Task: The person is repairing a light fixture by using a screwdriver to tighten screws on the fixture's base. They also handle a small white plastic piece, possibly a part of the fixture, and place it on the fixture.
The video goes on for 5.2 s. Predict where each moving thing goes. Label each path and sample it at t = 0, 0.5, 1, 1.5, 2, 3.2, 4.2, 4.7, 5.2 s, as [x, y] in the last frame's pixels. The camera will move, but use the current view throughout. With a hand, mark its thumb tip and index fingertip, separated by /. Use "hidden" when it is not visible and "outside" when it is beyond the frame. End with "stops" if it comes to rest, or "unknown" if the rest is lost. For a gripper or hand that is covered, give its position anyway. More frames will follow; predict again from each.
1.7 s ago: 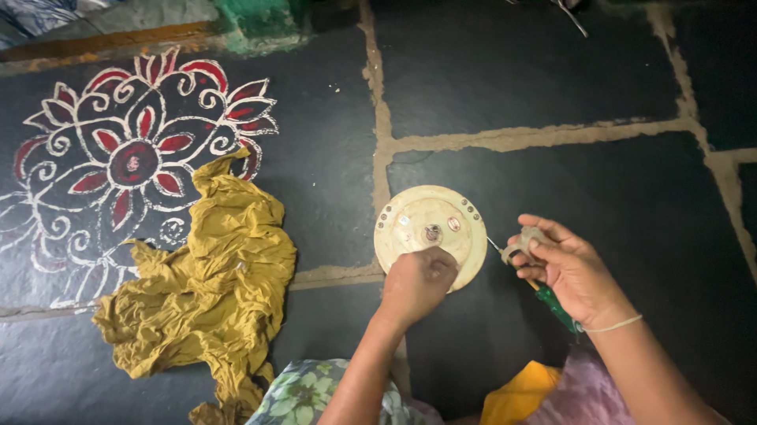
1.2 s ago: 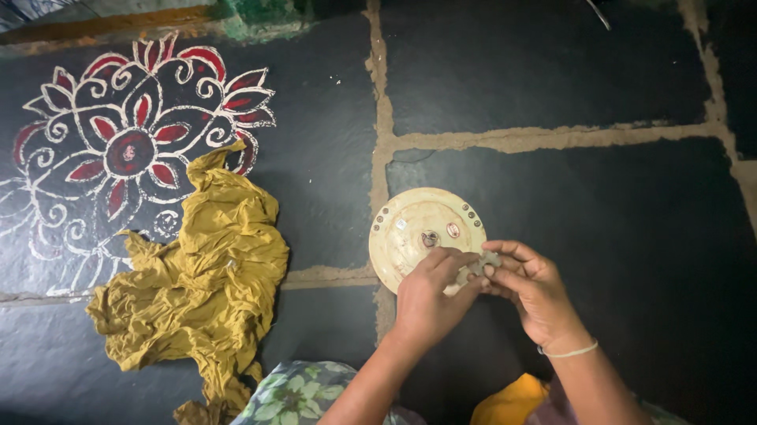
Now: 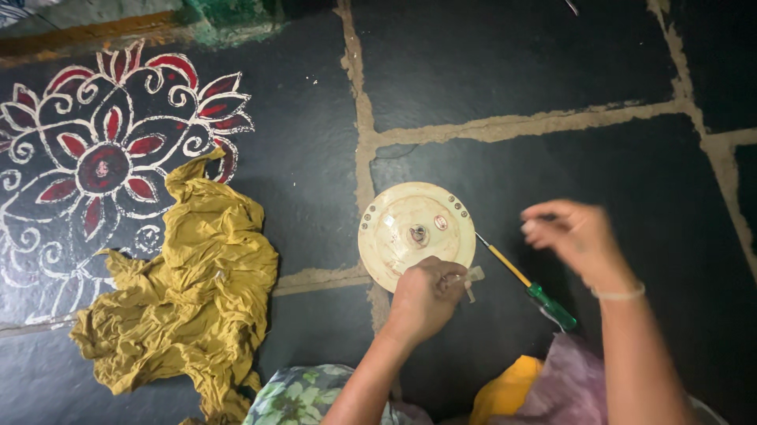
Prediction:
small whitish plastic piece: [471, 279] [471, 286] [522, 218] [464, 240] [427, 258] [431, 245] [481, 204] [471, 219] [438, 252]
left hand: [466, 286]/[463, 271] [462, 282]/[460, 268] [394, 257]/[387, 244] [454, 277]/[437, 253] [428, 272]/[415, 257] [427, 259]/[409, 247] [424, 251]/[413, 239] [412, 250]/[409, 251] [432, 264]/[428, 250]
right hand: [532, 230]/[527, 218] [484, 283]/[477, 278] [530, 223]/[528, 209] [471, 246]/[467, 226] [446, 261]/[439, 250] [451, 247]/[443, 239] [493, 230]/[486, 222] [485, 237]/[480, 231] [469, 246]/[464, 244]

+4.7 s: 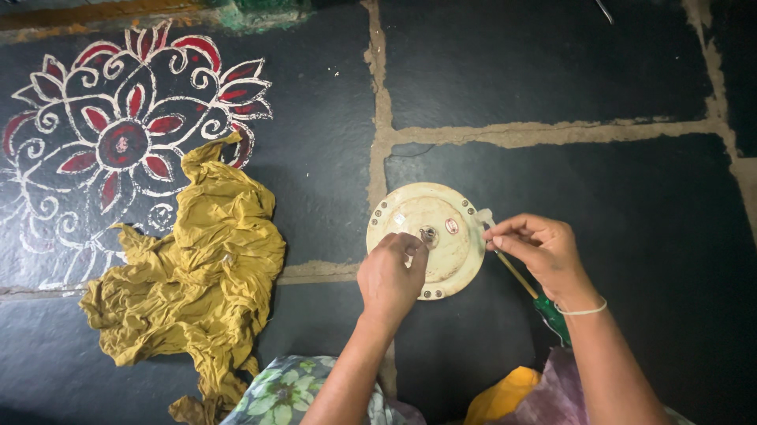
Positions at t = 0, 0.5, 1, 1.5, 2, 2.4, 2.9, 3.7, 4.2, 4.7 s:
small whitish plastic piece: [485, 221] [448, 251] [436, 256] [434, 251] [434, 253] [434, 252] [435, 253] [443, 259] [441, 257] [435, 244]
left hand: [422, 247]/[419, 247] [441, 262]/[438, 248] [421, 262]/[426, 243] [424, 256]/[422, 242] [415, 262]/[417, 249] [426, 265]/[420, 247] [429, 263]/[420, 253] [435, 278]/[431, 254] [426, 253]/[432, 272] [431, 254]/[421, 236]
right hand: [497, 240]/[492, 233] [480, 247]/[475, 245] [456, 262]/[452, 256] [458, 257]/[452, 251] [458, 256]/[453, 250] [457, 254]/[452, 247] [458, 255]/[452, 249] [459, 255]/[456, 248] [462, 262]/[455, 249] [451, 262]/[447, 238]

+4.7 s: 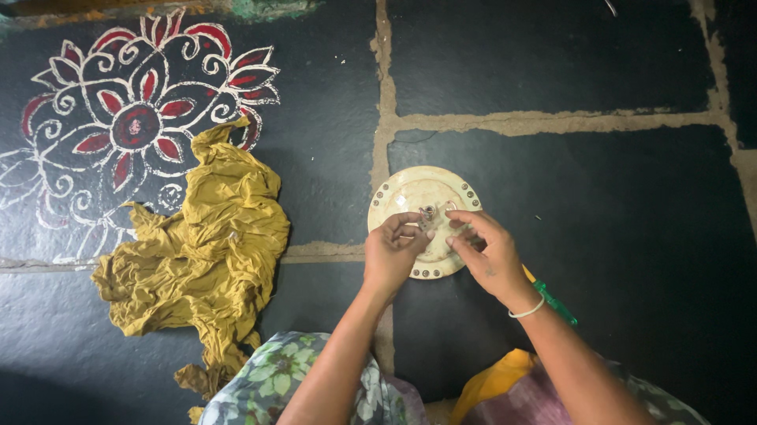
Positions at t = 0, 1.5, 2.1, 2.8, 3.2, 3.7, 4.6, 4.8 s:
left hand: [431, 234]/[422, 217] [410, 219]/[421, 223] [407, 218]/[413, 220] [421, 233]/[419, 224] [423, 230]/[420, 222] [420, 220]/[411, 213] [379, 214]/[367, 209] [388, 217]/[367, 211]
right hand: [450, 241]/[447, 218] [456, 239]/[451, 207] [450, 243]/[444, 211] [451, 243]/[443, 218] [450, 245]/[441, 220] [448, 255]/[439, 211] [477, 222]/[479, 203] [471, 227]/[481, 202]

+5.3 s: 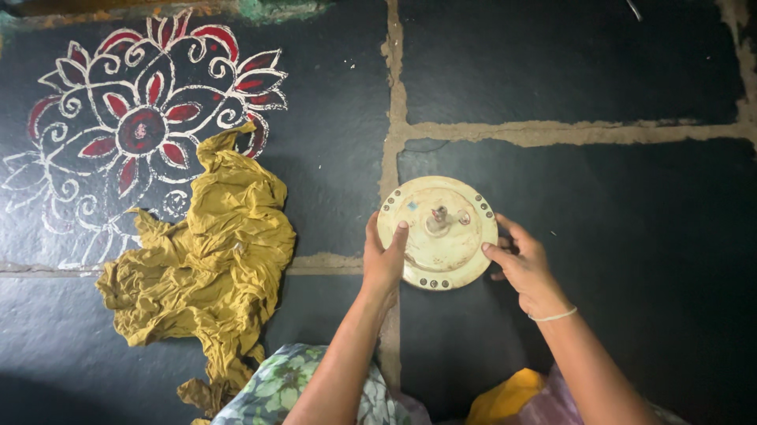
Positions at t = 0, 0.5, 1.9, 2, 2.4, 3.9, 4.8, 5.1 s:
left hand: [404, 224]/[381, 212] [388, 210]/[377, 206] [400, 216]/[378, 203] [401, 217]/[379, 204] [417, 233]/[380, 200] [407, 234]/[395, 214] [412, 258]/[368, 210] [426, 266]/[389, 215]
right hand: [483, 248]/[492, 219] [492, 250]/[493, 215] [499, 240]/[490, 250] [495, 241]/[489, 253] [477, 255]/[484, 260] [560, 213]/[566, 204] [508, 254]/[520, 225] [548, 323]/[558, 289]

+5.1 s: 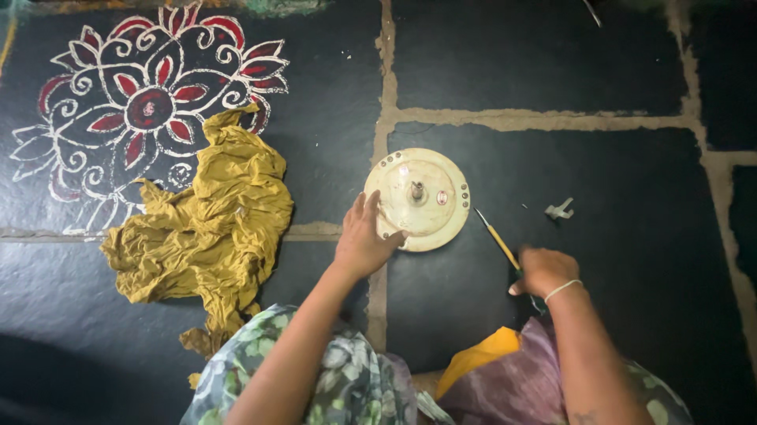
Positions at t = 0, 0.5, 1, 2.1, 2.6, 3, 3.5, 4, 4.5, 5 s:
green-handled screwdriver with yellow shaft: [518, 268] [485, 241] [474, 234] [553, 168] [542, 168] [537, 169] [521, 170] [508, 186] [514, 190] [518, 187]
left hand: [404, 237]/[371, 193] [411, 218]/[376, 179] [419, 226]/[396, 175] [441, 251]/[406, 177] [443, 250]/[407, 177] [445, 250]/[408, 176] stops
right hand: [516, 293]/[524, 263] [495, 259]/[519, 248] [471, 254]/[454, 233] [560, 166]/[579, 149] [542, 167]/[564, 145] [536, 169]/[558, 149] [514, 163]/[540, 153] [529, 167]/[523, 187] [543, 172]/[536, 191] [547, 169]/[541, 187]

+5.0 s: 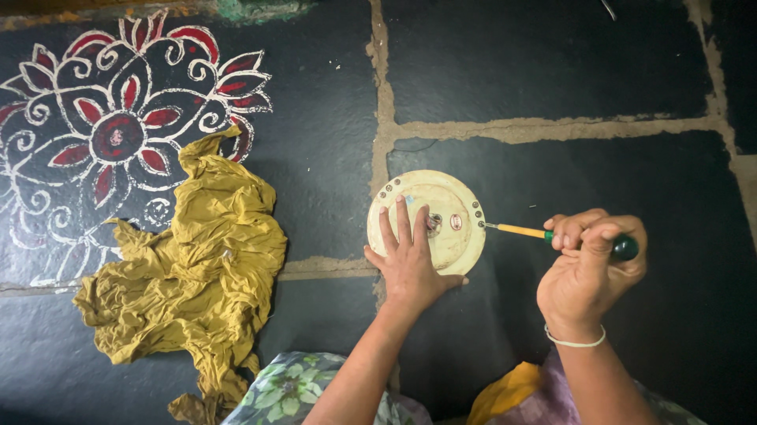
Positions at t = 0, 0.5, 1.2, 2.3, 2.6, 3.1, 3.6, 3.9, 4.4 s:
green-handled screwdriver with yellow shaft: [558, 236] [561, 234] [556, 224] [604, 224] [591, 218] [588, 217] [577, 222] [556, 227] [554, 224]
left hand: [464, 287]/[422, 206] [464, 286]/[422, 206] [459, 284]/[426, 205] [462, 288]/[428, 205] [466, 286]/[428, 204] [467, 286]/[429, 204] [466, 286]/[428, 205] [465, 284]/[430, 204] [457, 286]/[437, 204]
right hand: [604, 227]/[588, 240] [609, 224]/[588, 238] [617, 199]/[582, 235] [691, 213]/[653, 237] [673, 206]/[631, 230] [669, 201]/[627, 230] [630, 208]/[607, 226] [589, 208]/[576, 234] [576, 201]/[576, 237]

